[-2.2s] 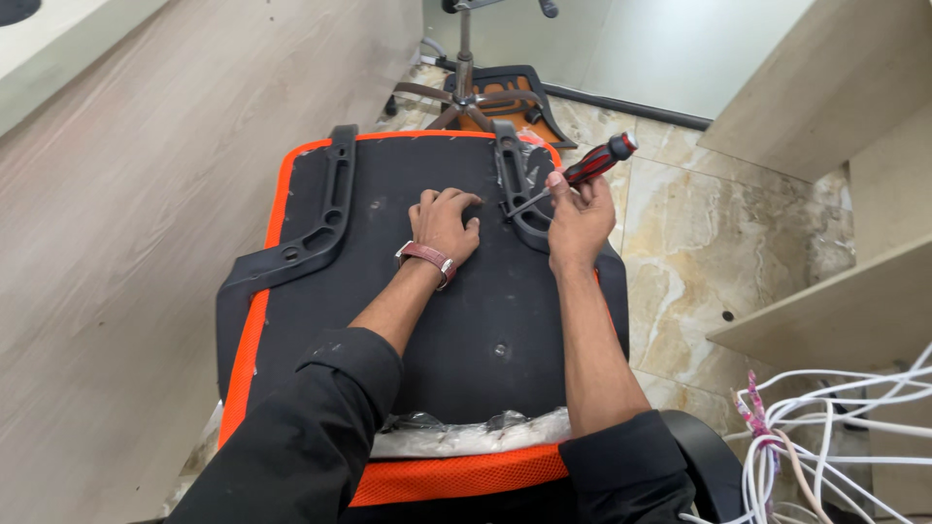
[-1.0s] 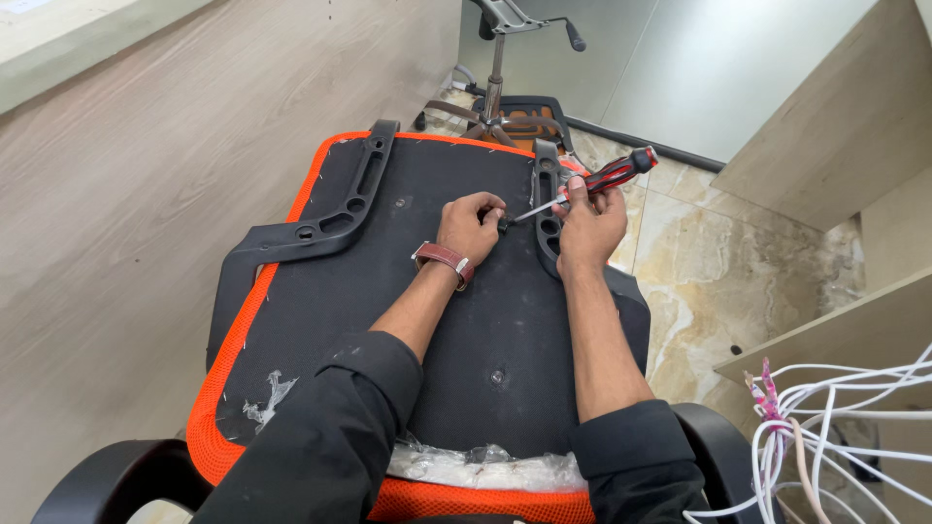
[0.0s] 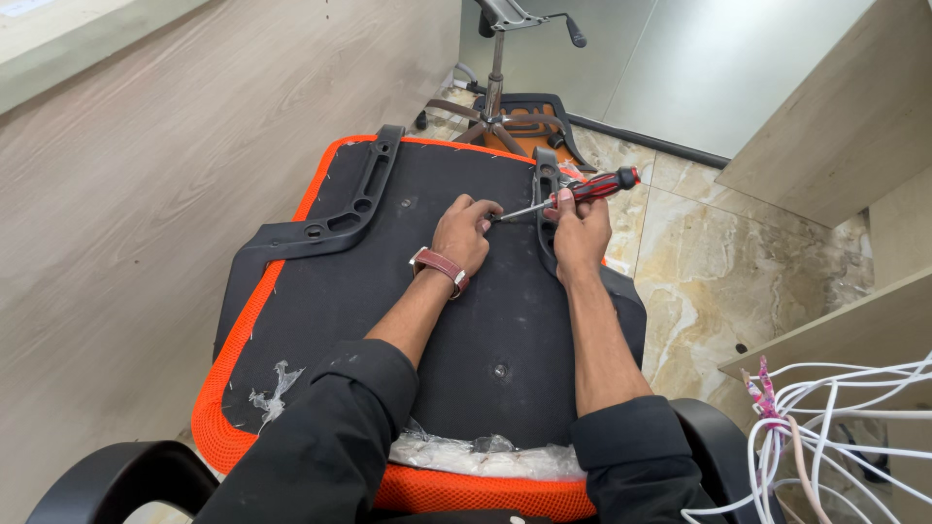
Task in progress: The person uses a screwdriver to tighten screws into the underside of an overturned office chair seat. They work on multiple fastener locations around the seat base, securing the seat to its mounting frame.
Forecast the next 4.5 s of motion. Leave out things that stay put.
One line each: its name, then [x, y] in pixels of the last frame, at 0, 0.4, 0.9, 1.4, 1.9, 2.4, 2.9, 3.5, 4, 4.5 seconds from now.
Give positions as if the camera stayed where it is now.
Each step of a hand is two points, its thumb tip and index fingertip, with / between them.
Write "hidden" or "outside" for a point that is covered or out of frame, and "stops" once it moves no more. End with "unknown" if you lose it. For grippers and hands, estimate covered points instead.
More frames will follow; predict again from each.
red and black screwdriver: [578, 194] [578, 196] [587, 198] [586, 196] [594, 173] [584, 167] [569, 157] [564, 156] [567, 161] [556, 157]
left hand: [486, 220]/[498, 211] [481, 226]/[492, 216] [483, 229]/[493, 220] [484, 230]/[492, 220] [502, 218]/[513, 206] [504, 215]/[508, 200] [508, 215]/[510, 202] stops
right hand: [566, 191]/[571, 188] [568, 192]/[567, 195] [575, 191]/[577, 193] [578, 194]/[579, 192] [578, 176]/[593, 159] [566, 170]/[578, 158] [553, 165]/[567, 147] [548, 165]/[560, 146] [552, 170]/[557, 153] [530, 162]/[553, 151]

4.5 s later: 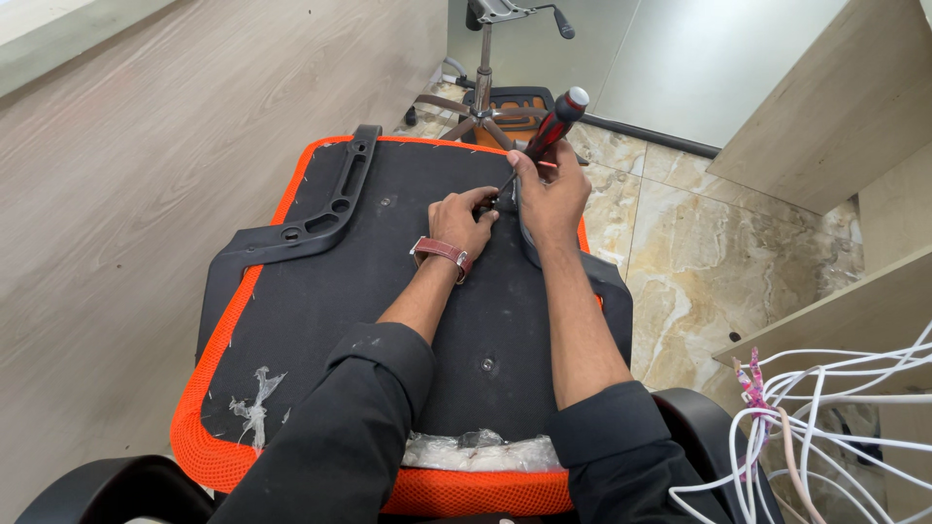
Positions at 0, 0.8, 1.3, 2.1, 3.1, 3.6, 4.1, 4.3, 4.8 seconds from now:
red and black screwdriver: [537, 146] [539, 145] [542, 149] [546, 156] [536, 171] [547, 166] [555, 167] [557, 173] [559, 165]
left hand: [495, 211]/[496, 191] [484, 220]/[496, 193] [489, 233]/[502, 177] [486, 232]/[498, 182] [505, 193]/[503, 184] [508, 206]/[508, 177] [514, 205]/[507, 184] [507, 201]/[501, 192] [503, 227]/[507, 181]
right hand: [512, 152]/[534, 140] [507, 139]/[530, 120] [508, 152]/[529, 143] [523, 163]/[543, 132] [495, 171]/[517, 160] [515, 167]/[537, 155] [528, 164]/[553, 150] [532, 177]/[564, 138] [527, 162]/[556, 134]

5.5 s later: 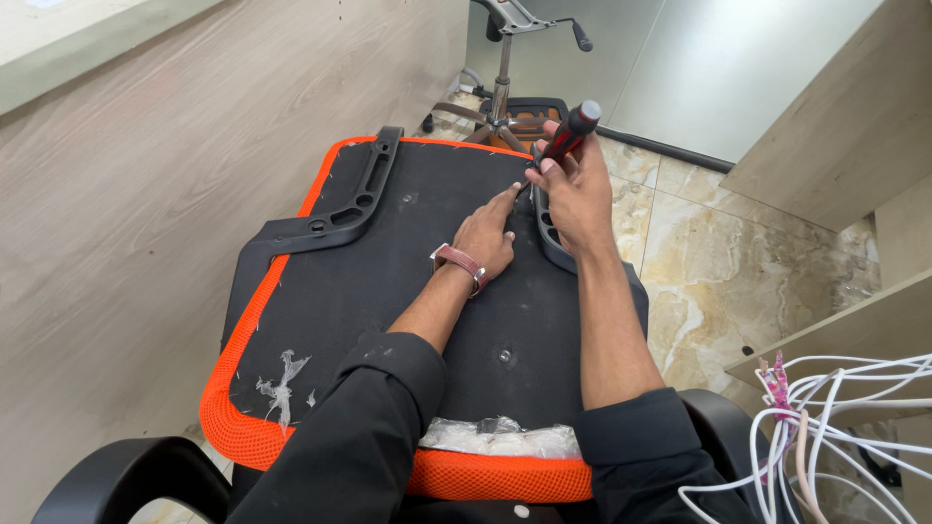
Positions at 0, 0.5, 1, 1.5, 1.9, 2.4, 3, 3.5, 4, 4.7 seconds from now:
red and black screwdriver: [556, 148] [563, 145] [572, 150] [574, 156] [568, 155] [554, 148] [564, 148] [561, 154] [544, 148] [565, 151]
right hand: [546, 162]/[561, 120] [537, 144]/[565, 132] [549, 163]/[568, 151] [552, 163]/[570, 139] [545, 160]/[566, 134] [524, 158]/[542, 141] [539, 154]/[558, 140] [531, 161]/[549, 152] [519, 166]/[541, 143] [536, 161]/[564, 137]

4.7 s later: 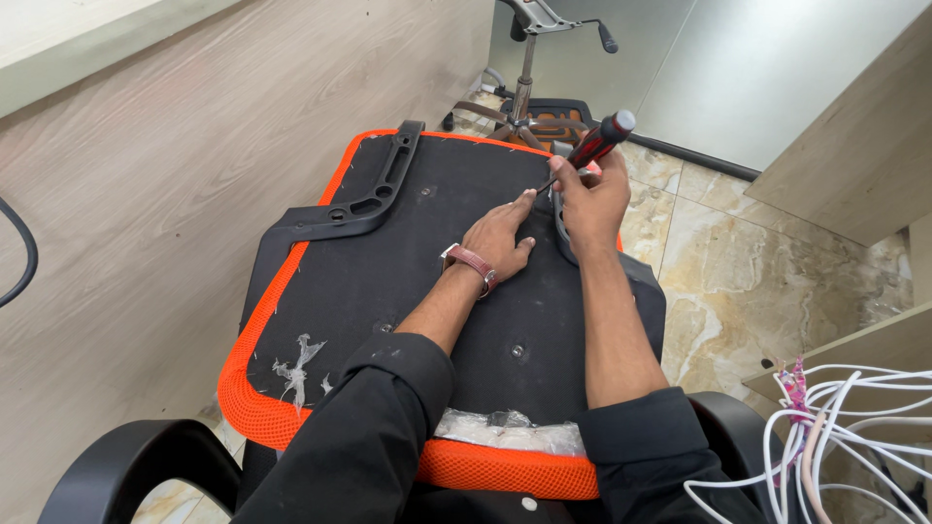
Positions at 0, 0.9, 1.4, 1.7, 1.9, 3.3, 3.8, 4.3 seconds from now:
left hand: [530, 243]/[530, 187] [538, 244]/[529, 185] [530, 218]/[517, 201] [538, 227]/[530, 192] [539, 215]/[534, 197] [524, 223]/[528, 194] [531, 228]/[525, 194] [526, 216]/[524, 200]
right hand: [554, 162]/[583, 139] [562, 162]/[587, 154] [540, 171]/[566, 161] [569, 179]/[590, 145] [562, 176]/[582, 166] [567, 168]/[581, 149] [565, 174]/[593, 137] [552, 177]/[576, 159]

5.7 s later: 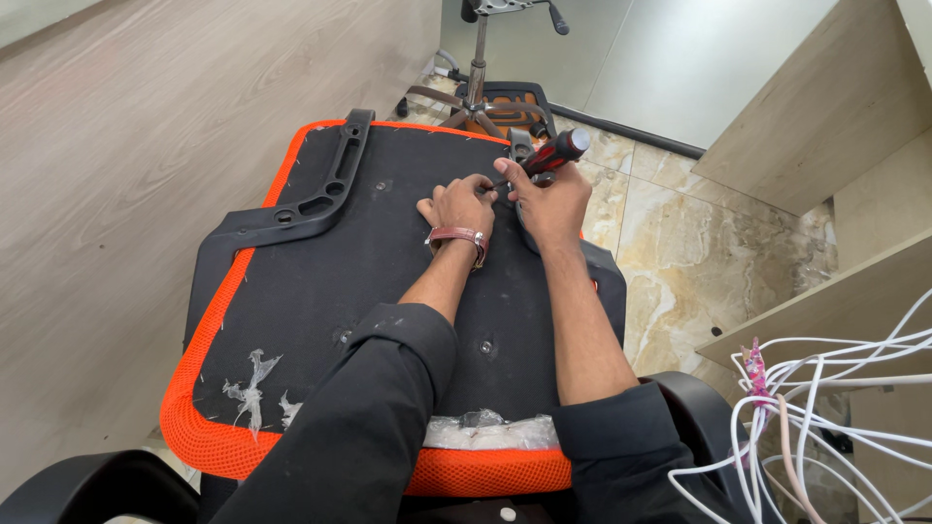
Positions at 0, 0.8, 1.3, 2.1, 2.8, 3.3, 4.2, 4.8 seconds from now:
right hand: [501, 164]/[527, 169] [523, 170]/[534, 139] [508, 174]/[522, 148] [508, 164]/[520, 144] [508, 168]/[518, 139] [512, 171]/[525, 147] [517, 174]/[526, 147] [529, 165]/[546, 137]

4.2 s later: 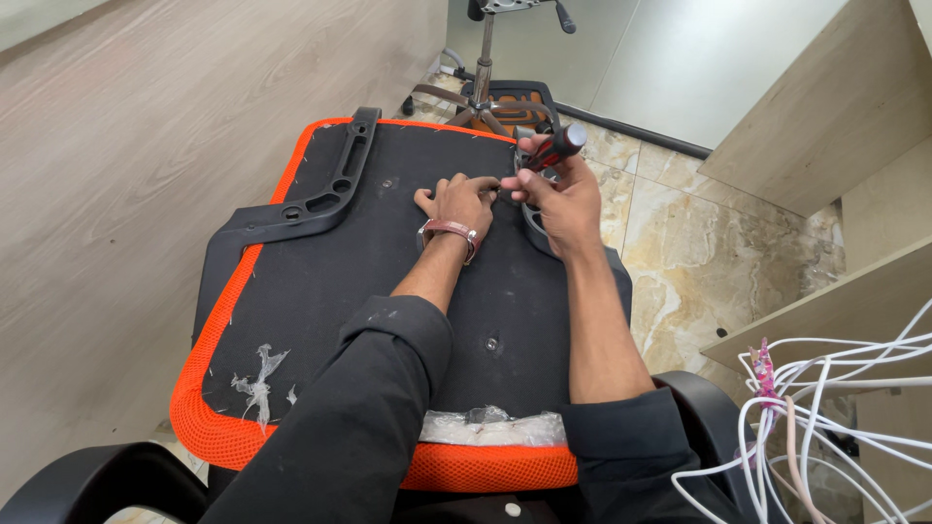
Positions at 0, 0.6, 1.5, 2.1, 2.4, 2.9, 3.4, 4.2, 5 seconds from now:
red and black screwdriver: [542, 157] [552, 153] [553, 159] [551, 160] [556, 163] [559, 163] [559, 150] [550, 149] [544, 133]
left hand: [491, 194]/[496, 188] [498, 200]/[495, 188] [485, 206]/[495, 189] [487, 206]/[491, 188] [487, 207]/[490, 195] [486, 209]/[488, 194] [486, 211]/[493, 192] [488, 211]/[494, 187] [490, 222]/[498, 173]
right hand: [523, 172]/[532, 144] [534, 163]/[552, 135] [522, 160]/[551, 139] [531, 164]/[560, 121] [529, 161]/[555, 148] [528, 161]/[555, 150] [533, 153]/[559, 147] [518, 165]/[528, 147] [507, 165]/[514, 160]

